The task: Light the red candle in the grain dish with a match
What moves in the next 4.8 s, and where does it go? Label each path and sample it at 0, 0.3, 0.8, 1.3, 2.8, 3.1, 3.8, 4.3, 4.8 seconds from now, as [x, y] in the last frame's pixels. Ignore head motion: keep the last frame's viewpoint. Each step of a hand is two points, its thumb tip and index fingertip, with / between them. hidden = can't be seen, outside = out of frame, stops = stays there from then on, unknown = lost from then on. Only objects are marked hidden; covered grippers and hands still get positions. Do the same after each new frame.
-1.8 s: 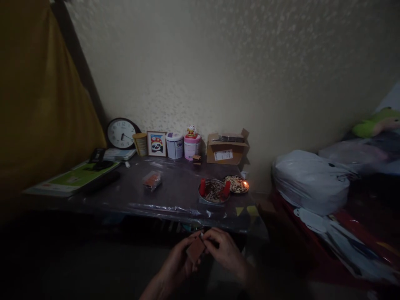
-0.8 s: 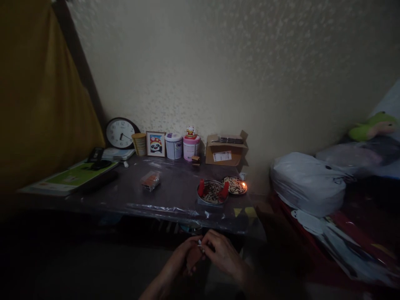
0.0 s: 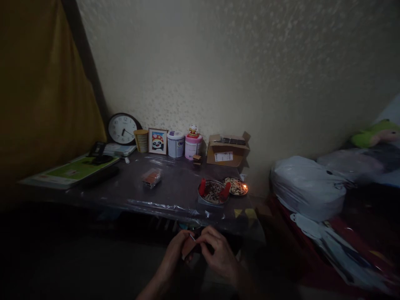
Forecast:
small brown matchbox: [189, 246] [190, 246] [186, 236] [193, 231] [185, 222] [187, 222] [184, 221] [188, 223] [184, 223]
wooden matchstick: hidden [196, 238] [200, 229] [200, 225] [210, 208] [198, 216] [211, 207] [195, 218] [209, 208]
left hand: [191, 239]/[194, 237] [191, 234]/[195, 238] [186, 224]/[190, 230] [189, 228]/[192, 222] [181, 221]/[185, 218] stops
right hand: [203, 244]/[195, 246] [201, 237]/[198, 239] [202, 229]/[202, 228] [205, 227]/[201, 226] [215, 211]/[213, 211] [204, 219]/[202, 221] [216, 210]/[214, 211] [202, 222]/[197, 221] [213, 213]/[210, 212]

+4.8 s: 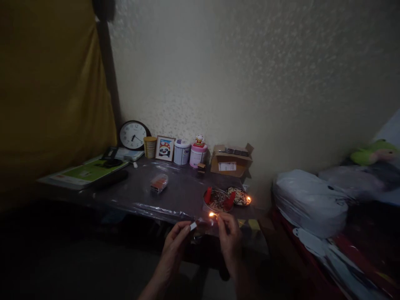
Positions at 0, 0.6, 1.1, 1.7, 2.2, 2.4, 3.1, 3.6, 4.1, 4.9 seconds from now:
wooden matchstick: [215, 215] [219, 213] [220, 210] [220, 204] [219, 192] [219, 189] [215, 188] stops
right hand: [219, 219]/[216, 219] [224, 216]/[221, 217] [225, 214]/[223, 214] [224, 208]/[224, 208] [224, 196]/[224, 197] [224, 194]/[223, 194] [220, 192]/[219, 191] stops

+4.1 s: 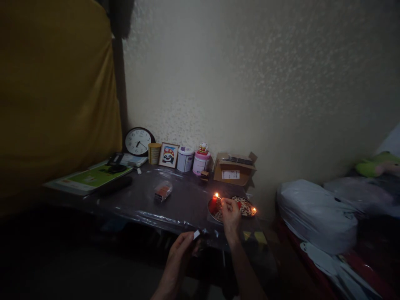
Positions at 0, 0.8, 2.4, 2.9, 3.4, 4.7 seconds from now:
small brown matchbox: [196, 236] [196, 236] [197, 237] [197, 237] hidden [205, 249]
wooden matchstick: [219, 197] [219, 197] [278, 216] [255, 230] [257, 225] hidden
right hand: [224, 201]/[223, 201] [223, 201]/[222, 201] [276, 221]/[273, 224] [264, 230]/[266, 235] [260, 226]/[260, 228] [213, 255]/[209, 248]

